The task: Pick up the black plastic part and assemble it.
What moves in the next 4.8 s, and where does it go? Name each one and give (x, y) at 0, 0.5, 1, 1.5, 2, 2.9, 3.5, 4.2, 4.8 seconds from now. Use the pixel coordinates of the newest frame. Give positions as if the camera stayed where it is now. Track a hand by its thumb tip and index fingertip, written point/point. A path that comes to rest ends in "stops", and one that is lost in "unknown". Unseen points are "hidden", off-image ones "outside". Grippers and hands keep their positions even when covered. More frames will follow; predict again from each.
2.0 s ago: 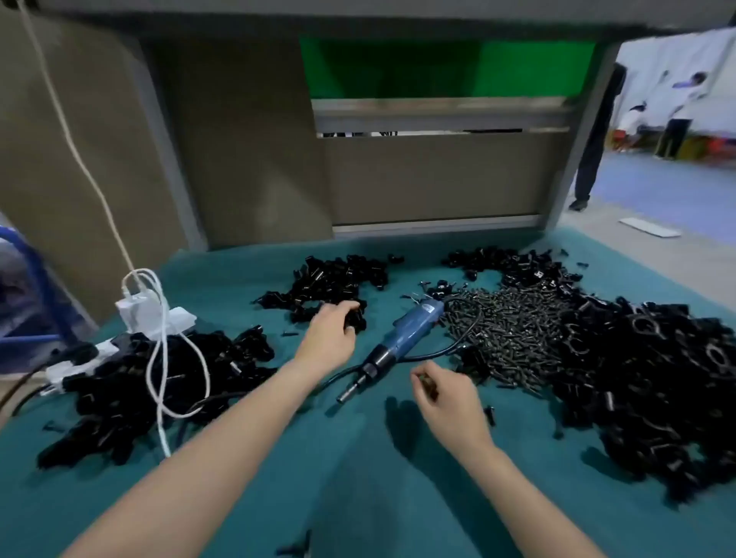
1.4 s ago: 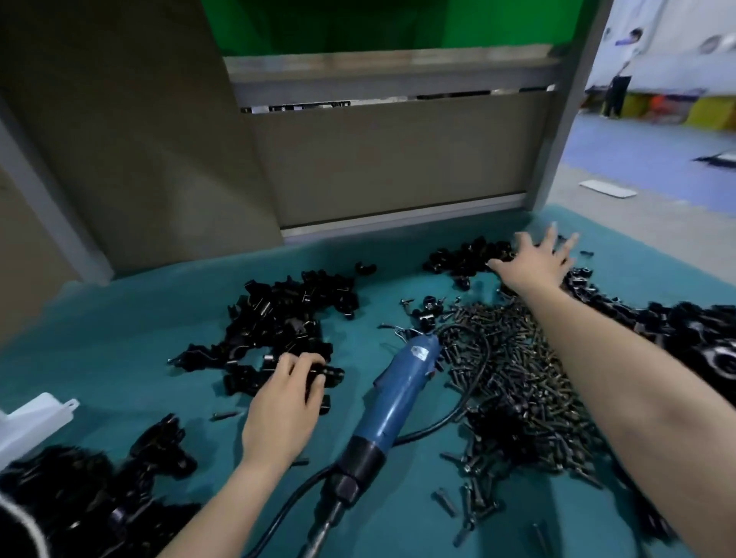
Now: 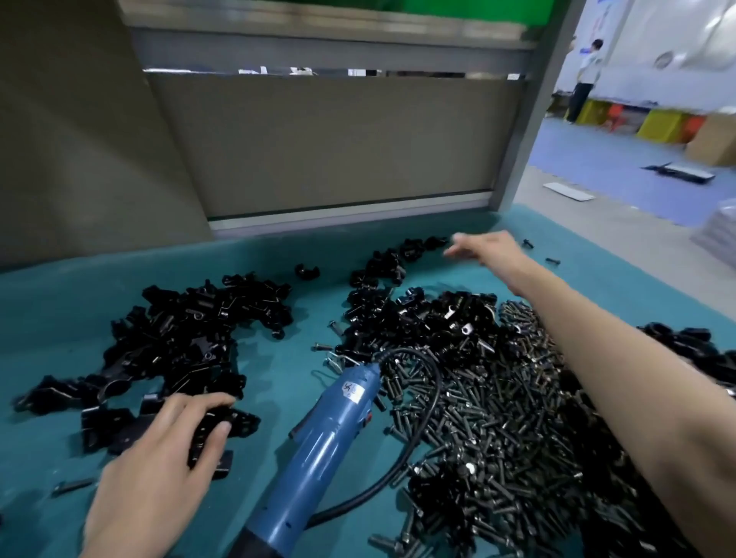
black plastic clamp body: (213, 423) (216, 425) (219, 427) (213, 426) (201, 417) outside outside outside outside
small black plastic clamp cap: hidden hidden hidden (415, 274) (388, 461) outside outside outside outside
bunch of small black plastic caps: (420, 311) (416, 315) (390, 308) (400, 344) stops
right hand: (450, 239)/(441, 255) (460, 218)/(464, 219) (367, 255)/(371, 256) (391, 272)/(399, 273) (379, 449)/(365, 443) outside outside outside outside

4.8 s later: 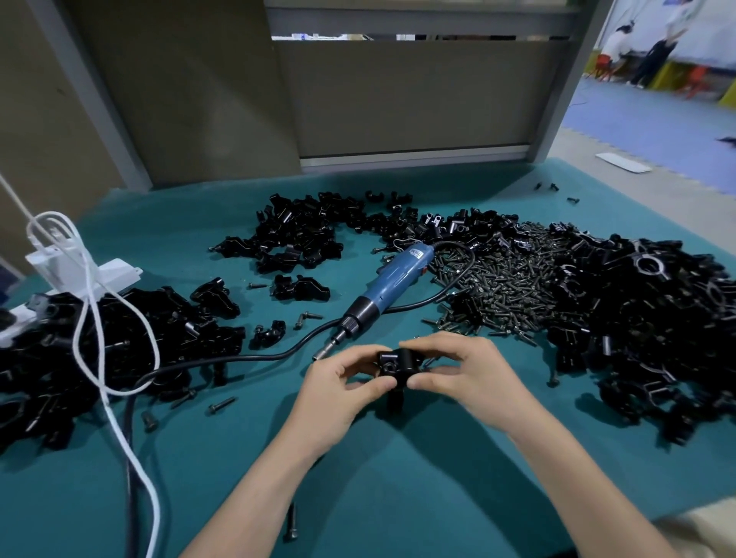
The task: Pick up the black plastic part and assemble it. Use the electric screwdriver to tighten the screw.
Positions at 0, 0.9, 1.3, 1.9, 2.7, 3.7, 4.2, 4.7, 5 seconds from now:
black plastic clamp body: (394, 377) (397, 382) (395, 380) (395, 382) (390, 372) (387, 373) (386, 365) (348, 359) (354, 356)
small black plastic clamp cap: (398, 362) (400, 366) (398, 364) (395, 369) (392, 357) (390, 362) (391, 354) (352, 348) (360, 345)
dark metal screw: hidden hidden (449, 344) (396, 364) (381, 358) (383, 364) (377, 351) (341, 342) (344, 339)
dark metal screw: hidden hidden hidden hidden (438, 336) (399, 349) (408, 348) (360, 343) (377, 341)
left hand: (392, 383)/(395, 353) (396, 385)/(400, 361) (395, 383)/(399, 355) (399, 387)/(401, 364) (390, 376)/(387, 349) (390, 379)/(389, 354) (400, 369)/(394, 341) (379, 349)/(378, 339) (377, 344)/(376, 340)
right hand: (406, 383)/(398, 346) (466, 346)/(455, 338) (456, 349)/(448, 344) (398, 352)/(386, 353) (437, 335)/(444, 337) (392, 349)/(402, 338) (394, 334)/(386, 353) (370, 323)/(356, 361) (377, 261)/(400, 282)

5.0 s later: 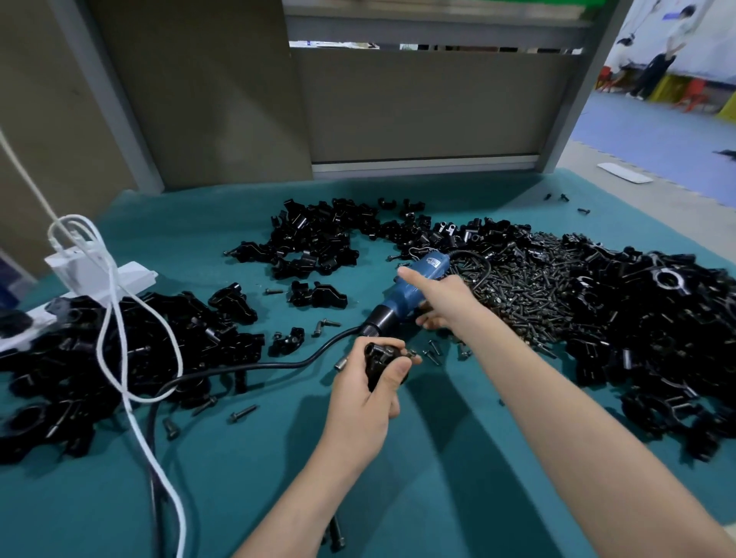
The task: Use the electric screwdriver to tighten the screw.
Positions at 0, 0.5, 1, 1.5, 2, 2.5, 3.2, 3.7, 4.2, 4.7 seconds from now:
blue electric screwdriver: (405, 297) (455, 269) (472, 276) (476, 272) (473, 273) (469, 274) (465, 275) (467, 274) (490, 274) (479, 274)
black plastic clamp body: (382, 366) (387, 379) (358, 368) (358, 370) (360, 372) (359, 370) (359, 371) (359, 372) (343, 368) (346, 371)
small black plastic clamp cap: (388, 356) (393, 368) (361, 355) (361, 356) (363, 358) (363, 358) (362, 360) (363, 362) (353, 357) (349, 360)
dark metal screw: (371, 349) (385, 361) hidden hidden hidden hidden hidden hidden (337, 341) (341, 348)
dark metal screw: (405, 352) (409, 368) (373, 349) (368, 350) (372, 357) (370, 356) (370, 358) (369, 357) (368, 353) (368, 367)
left hand: (406, 355)/(402, 350) (416, 375)/(411, 372) (382, 356)/(375, 362) (380, 360)/(362, 371) (383, 363)/(367, 371) (384, 364)/(367, 368) (385, 370)/(368, 369) (389, 372)/(375, 375) (362, 347)/(368, 352) (363, 352)/(362, 363)
right hand: (397, 270)/(419, 291) (460, 238)/(456, 246) (485, 244)/(476, 237) (482, 241)/(479, 235) (479, 243)/(477, 238) (475, 245)/(473, 240) (473, 244)/(469, 238) (485, 245)/(473, 232) (510, 246)/(499, 234) (485, 243)/(482, 237)

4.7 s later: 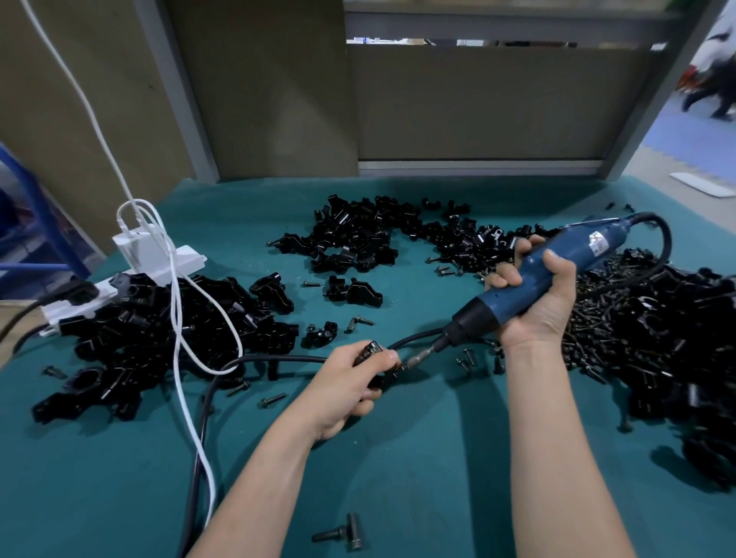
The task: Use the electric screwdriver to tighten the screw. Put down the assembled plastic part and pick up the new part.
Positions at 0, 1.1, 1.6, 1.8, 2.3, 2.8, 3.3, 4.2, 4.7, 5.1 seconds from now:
blue electric screwdriver: (526, 284) (515, 283) (512, 285) (513, 284) (514, 292) (487, 306) (458, 312) (451, 312) (443, 312) (445, 315)
black plastic clamp body: (375, 370) (375, 374) (375, 373) (375, 374) (389, 405) (351, 341) (232, 295) (101, 320) hidden hidden
small black plastic clamp cap: (379, 360) (379, 362) (377, 362) (378, 362) (402, 396) (360, 332) (243, 288) hidden hidden hidden
dark metal screw: (398, 369) hidden hidden hidden (414, 391) hidden hidden hidden hidden hidden
black plastic clamp body: (353, 292) (353, 292) (353, 292) (353, 292) (353, 292) (353, 292) (353, 292) (353, 292) (359, 293) (382, 280)
left hand: (394, 354)/(392, 365) (393, 358)/(389, 369) (395, 360)/(388, 368) (395, 361)/(388, 368) (422, 369)/(429, 400) (354, 321)/(367, 309) (251, 297)/(215, 238) (105, 307)/(80, 288) (357, 296)/(370, 254) (386, 291)/(388, 274)
right hand: (535, 252)/(532, 245) (520, 254)/(520, 245) (516, 257)/(515, 249) (511, 255)/(511, 246) (538, 257)/(518, 240) (497, 266)/(483, 276) (464, 266)/(457, 277) (458, 266)/(448, 282) (451, 270)/(473, 272) (463, 285)/(493, 263)

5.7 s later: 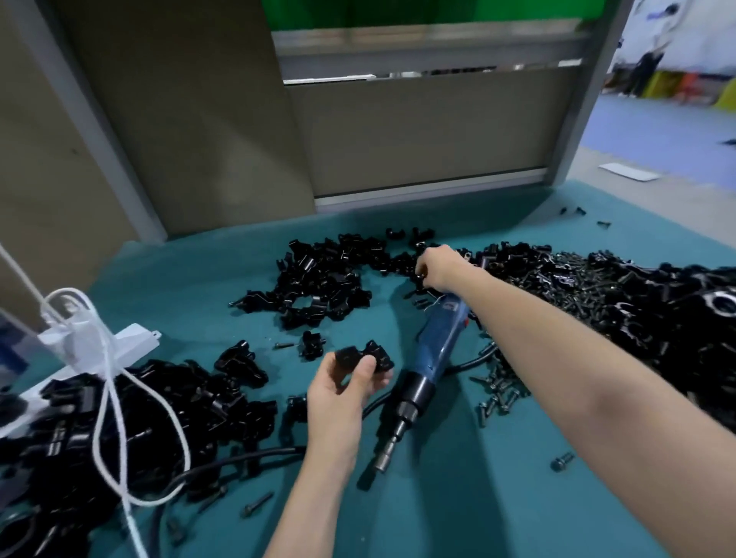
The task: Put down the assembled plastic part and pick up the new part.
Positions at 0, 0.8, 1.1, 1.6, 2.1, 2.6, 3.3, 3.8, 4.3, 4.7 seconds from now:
black plastic clamp body: (363, 359) (407, 360) (489, 397) (503, 422) (490, 423) (494, 425) (498, 438) (498, 429) stops
small black plastic clamp cap: (422, 274) (418, 346) (494, 376) (509, 410) (495, 409) (498, 409) (502, 416) (503, 410) stops
left hand: (370, 358)/(368, 356) (402, 360)/(401, 322) (497, 400)/(484, 350) (497, 417)/(506, 390) (480, 421)/(485, 376) (486, 421)/(488, 383) (490, 435)/(491, 405) (492, 430)/(483, 400) (492, 429)/(486, 401) (490, 430)/(485, 407)
right hand: (430, 279)/(420, 273) (414, 349)/(412, 326) (495, 386)/(492, 357) (510, 417)/(502, 389) (502, 411)/(495, 392) (496, 421)/(486, 390) (504, 437)/(501, 401) (518, 301)/(509, 296) (485, 304)/(477, 305) (480, 368)/(481, 354)

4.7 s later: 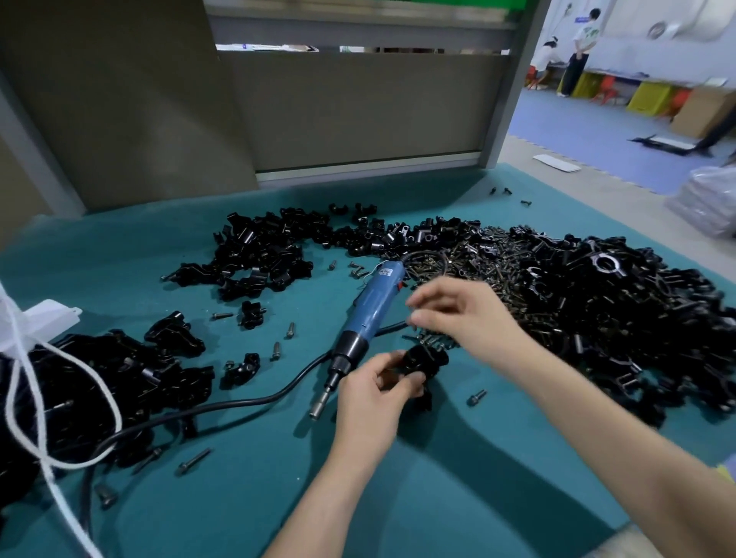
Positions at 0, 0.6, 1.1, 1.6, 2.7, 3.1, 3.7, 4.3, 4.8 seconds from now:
black plastic clamp body: (420, 372) (427, 380) (422, 375) (422, 376) (425, 375) (428, 372) (400, 364) (392, 356) (397, 358)
small black plastic clamp cap: (425, 358) (432, 364) (427, 359) (427, 361) (430, 363) (435, 362) (417, 355) (406, 346) (409, 347)
dark metal screw: (411, 321) (411, 359) (410, 362) (411, 363) (418, 364) (421, 363) hidden hidden hidden
dark metal screw: hidden hidden (483, 340) (483, 342) (444, 350) (446, 354) (422, 347) (406, 334) (410, 336)
left hand: (417, 376)/(413, 357) (415, 385)/(425, 361) (421, 376)/(416, 354) (421, 379)/(416, 357) (423, 379)/(417, 353) (427, 376)/(425, 353) (428, 359)/(423, 340) (409, 350)/(395, 319) (414, 353)/(396, 318)
right hand: (408, 321)/(408, 307) (415, 366)/(415, 361) (499, 327)/(485, 327) (482, 336)/(481, 335) (421, 334)/(428, 356) (425, 336)/(421, 356) (414, 329)/(395, 344) (413, 353)/(411, 332) (421, 357)/(417, 333)

